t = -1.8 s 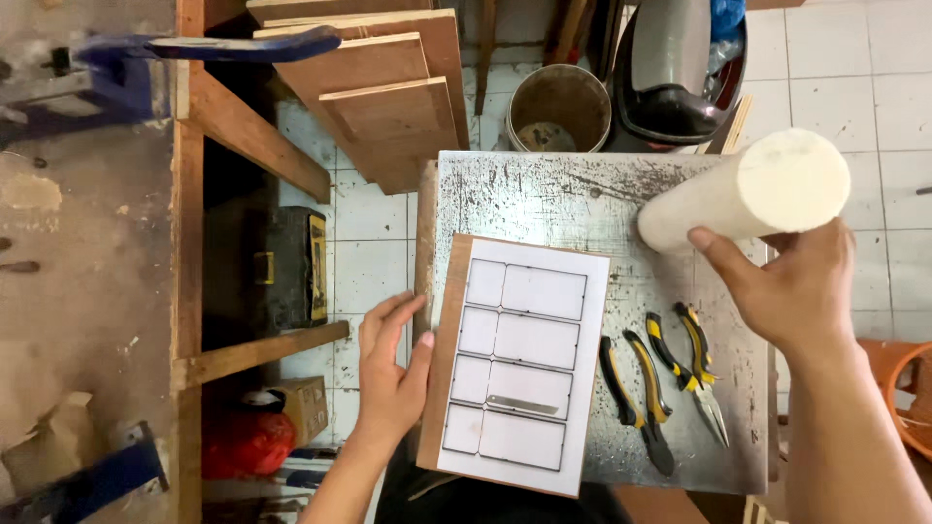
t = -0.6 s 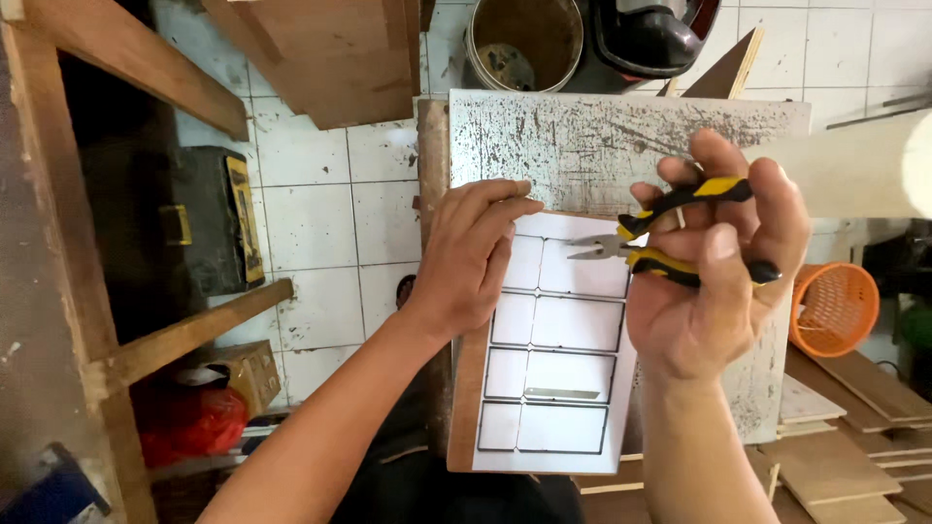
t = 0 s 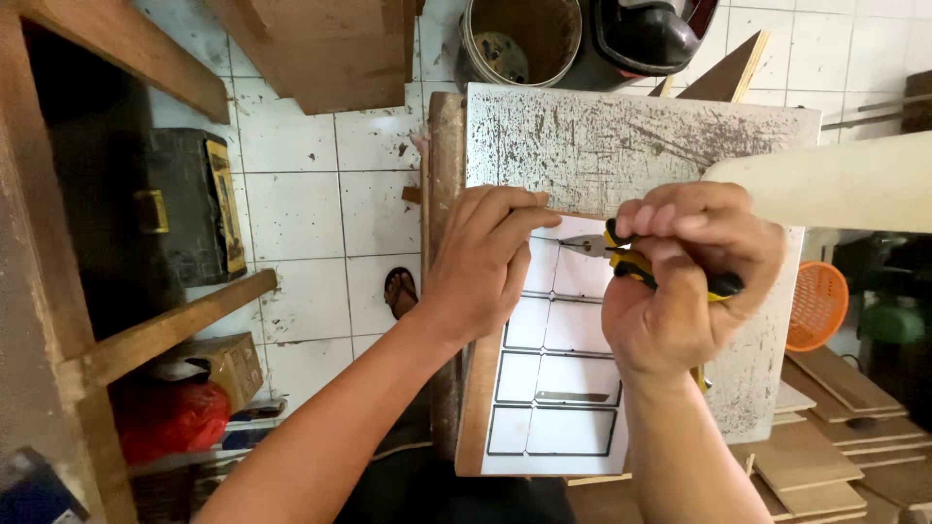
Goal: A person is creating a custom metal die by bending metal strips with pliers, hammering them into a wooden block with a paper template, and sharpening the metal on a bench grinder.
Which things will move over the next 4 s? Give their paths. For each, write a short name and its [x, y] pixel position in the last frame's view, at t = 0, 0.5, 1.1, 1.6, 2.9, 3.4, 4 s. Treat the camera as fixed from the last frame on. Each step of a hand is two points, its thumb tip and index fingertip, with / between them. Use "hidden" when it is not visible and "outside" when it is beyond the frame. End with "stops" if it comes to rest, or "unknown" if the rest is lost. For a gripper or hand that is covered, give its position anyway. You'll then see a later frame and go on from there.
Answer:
wooden die block with paper template: [556, 346] [556, 346] [558, 346] [554, 344] [557, 346] [577, 345] [590, 344]
yellow and black needle-nose pliers: [635, 253] [631, 245] [638, 243] [614, 251] [620, 261] [732, 315] [735, 256]
left hand: [522, 235]/[557, 218] [519, 235]/[556, 223] [521, 234]/[554, 223] [517, 234]/[552, 223] [518, 239]/[554, 227] [527, 237]/[556, 233] [549, 234]/[571, 228]
right hand: [661, 245]/[692, 233] [658, 212]/[670, 239] [664, 221]/[671, 198] [628, 244]/[654, 237] [632, 234]/[631, 260] [786, 317]/[841, 278] [807, 247]/[804, 178]

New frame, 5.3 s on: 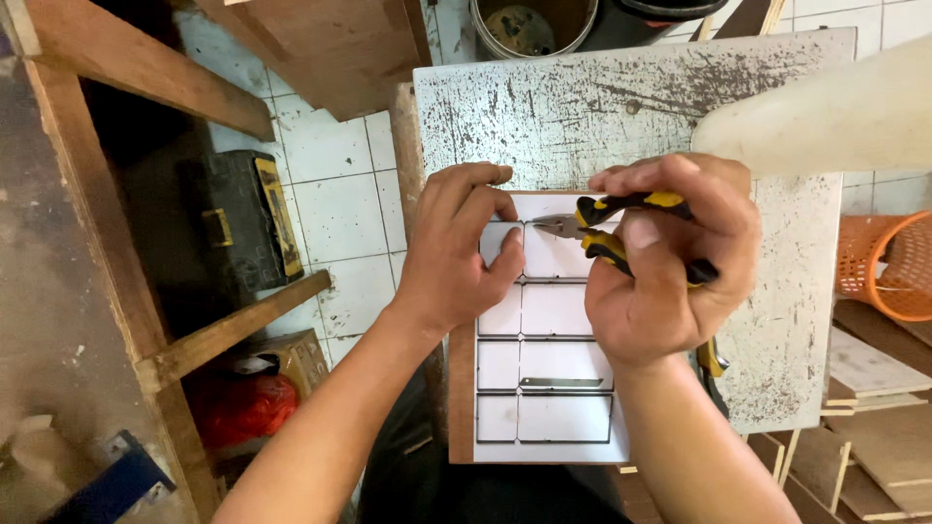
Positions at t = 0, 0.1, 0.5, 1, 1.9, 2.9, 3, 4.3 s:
wooden die block with paper template: [537, 327] [536, 327] [535, 327] [539, 325] [509, 331] stops
yellow and black needle-nose pliers: [604, 230] [605, 229] [610, 221] [615, 220] [507, 238] [509, 236] [514, 234] [519, 242]
right hand: [645, 222]/[674, 173] [651, 223]/[685, 158] [664, 216]/[736, 116] [673, 211]/[741, 109] [531, 222]/[535, 188] [540, 206]/[538, 249] [550, 208]/[542, 241] [547, 229]/[512, 228]

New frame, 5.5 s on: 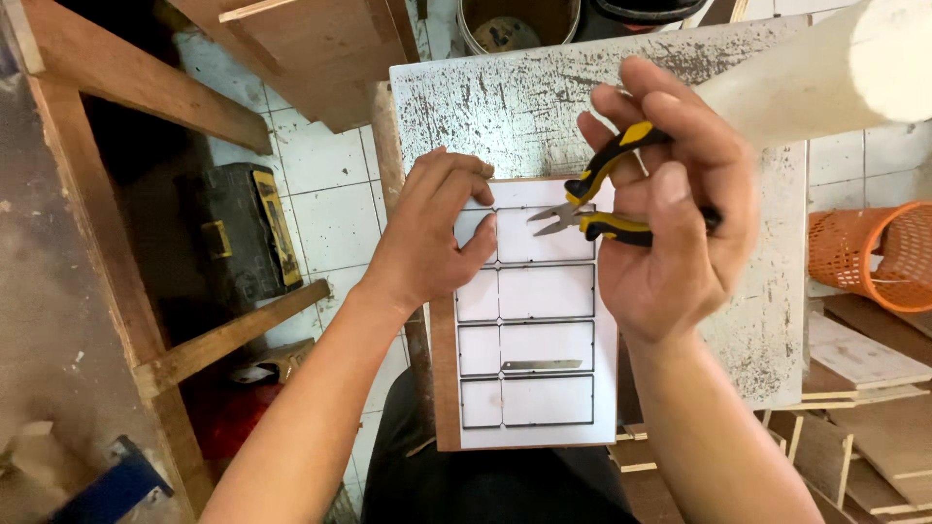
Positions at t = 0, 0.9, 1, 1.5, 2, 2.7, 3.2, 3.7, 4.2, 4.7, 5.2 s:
wooden die block with paper template: [524, 313] [512, 312] [510, 312] [505, 310] [505, 311] [505, 311] [503, 311] [504, 312] [504, 315] [509, 319] [514, 323]
yellow and black needle-nose pliers: [600, 207] [549, 200] [548, 204] [543, 216] [542, 213] [542, 199] [545, 202] [541, 196] [542, 203] [550, 218] [558, 212]
left hand: [487, 218]/[486, 206] [465, 218]/[476, 196] [465, 219]/[475, 197] [464, 220]/[473, 197] [464, 221]/[472, 198] [463, 219]/[473, 201] [465, 220]/[473, 202] [463, 221]/[472, 203] [462, 221]/[471, 203] [462, 221]/[474, 204] [471, 219]/[480, 204]
right hand: [677, 174]/[655, 113] [611, 183]/[616, 142] [613, 188]/[622, 152] [600, 214]/[618, 188] [588, 205]/[613, 163] [592, 186]/[606, 120] [591, 196]/[598, 163] [584, 185]/[612, 94] [590, 202]/[593, 139] [602, 209]/[624, 159] [591, 203]/[625, 126]

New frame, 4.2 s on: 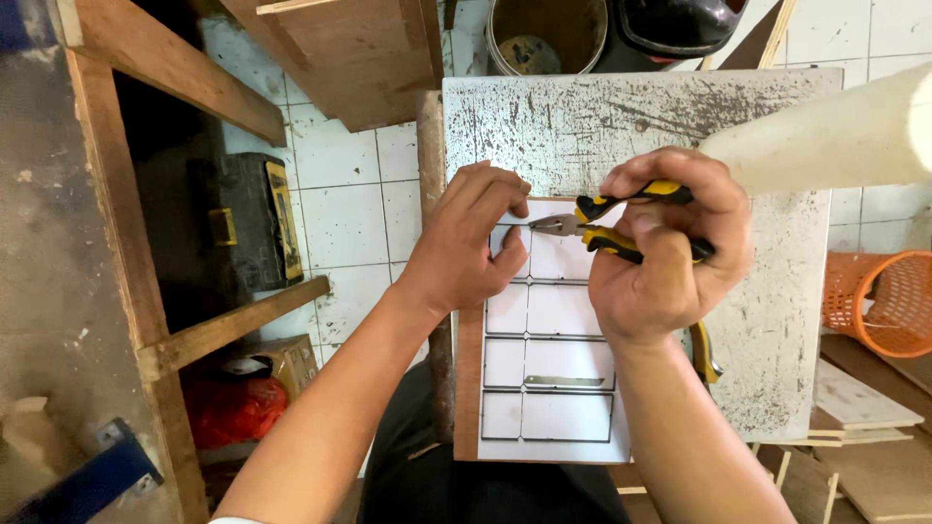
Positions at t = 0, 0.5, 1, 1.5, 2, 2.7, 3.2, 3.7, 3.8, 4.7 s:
wooden die block with paper template: [540, 329] [544, 334] [546, 338] [551, 341] [555, 345] [556, 347] [528, 325] [542, 336] [540, 338] [560, 347]
white plastic cylinder mallet: [827, 138] [827, 138] [827, 138] [827, 138] [827, 138] [807, 167] [623, 247] [586, 249] [570, 247] [794, 178]
yellow and black needle-nose pliers: [601, 226] [602, 240] [607, 233] [672, 257] [745, 297] [764, 319] stops
left hand: [505, 233]/[518, 218] [505, 234]/[520, 218] [512, 232]/[524, 219] [516, 236]/[524, 223] [517, 238]/[537, 233] [488, 212]/[496, 203] [481, 203]/[485, 196] [478, 201]/[490, 194] [478, 203]/[490, 194] [523, 198]/[558, 212]
right hand: [646, 229]/[661, 170] [657, 236]/[686, 191] [645, 230]/[693, 161] [738, 252]/[836, 170] [734, 295]/[723, 270] [787, 214]/outside [565, 267]/[702, 256] [525, 273]/[659, 264] [520, 271]/[649, 258] [746, 223]/[823, 225]

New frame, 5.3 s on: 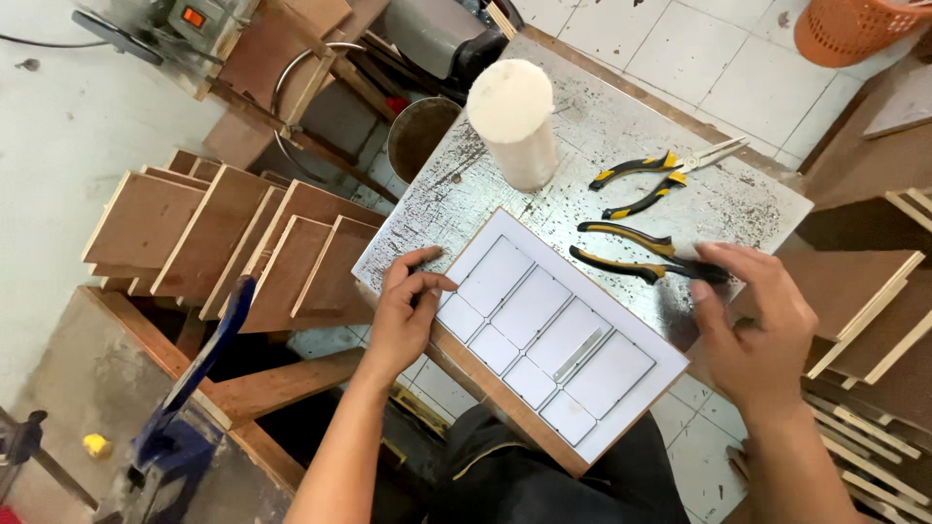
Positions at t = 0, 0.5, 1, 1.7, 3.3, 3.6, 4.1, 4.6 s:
wooden die block with paper template: [546, 339] [545, 341] [533, 331] [475, 319] [476, 273] [478, 308] [511, 348] [498, 344]
white plastic cylinder mallet: [517, 127] [517, 127] [517, 127] [517, 127] [528, 127] [489, 167] [443, 203] [469, 109]
left hand: [432, 288]/[453, 289] [435, 292]/[459, 285] [422, 293]/[436, 284] [409, 312]/[420, 299] [403, 285]/[415, 262] [396, 301]/[406, 285] [409, 315]/[414, 300] [389, 370]/[409, 355]
right hand: [702, 278]/[707, 251] [701, 289]/[709, 267] [635, 275]/[631, 264] [619, 278]/[602, 253] [445, 152]/[653, 126] [475, 215]/[509, 122] [419, 255]/[466, 155] [547, 186]/[552, 120]

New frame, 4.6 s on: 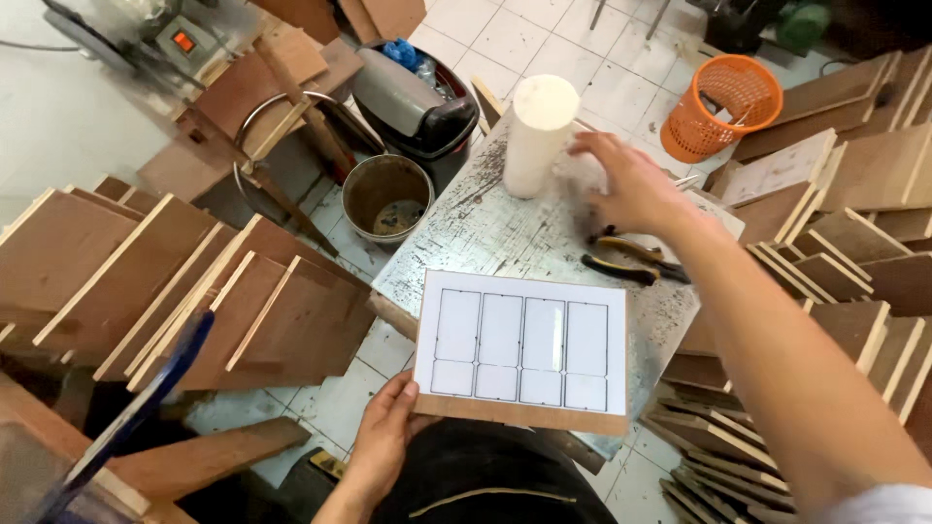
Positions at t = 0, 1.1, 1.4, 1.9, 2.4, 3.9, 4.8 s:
wooden die block with paper template: [521, 349] [503, 313] [509, 336] [512, 331] stops
yellow and black needle-nose pliers: hidden [696, 301] [655, 298] [485, 191] [476, 202] [467, 199] [459, 208]
left hand: [413, 383]/[426, 371] [415, 229]/[425, 230] [454, 230]/[455, 228] [455, 226]/[454, 227] [456, 225]/[453, 227] [456, 222]/[450, 227] [458, 231]/[457, 225]
right hand: [579, 198]/[579, 149] [713, 278]/[708, 288] [677, 274]/[657, 277] [500, 173]/[474, 136] [490, 181]/[473, 140] [471, 182]/[452, 147] [457, 188]/[425, 151]

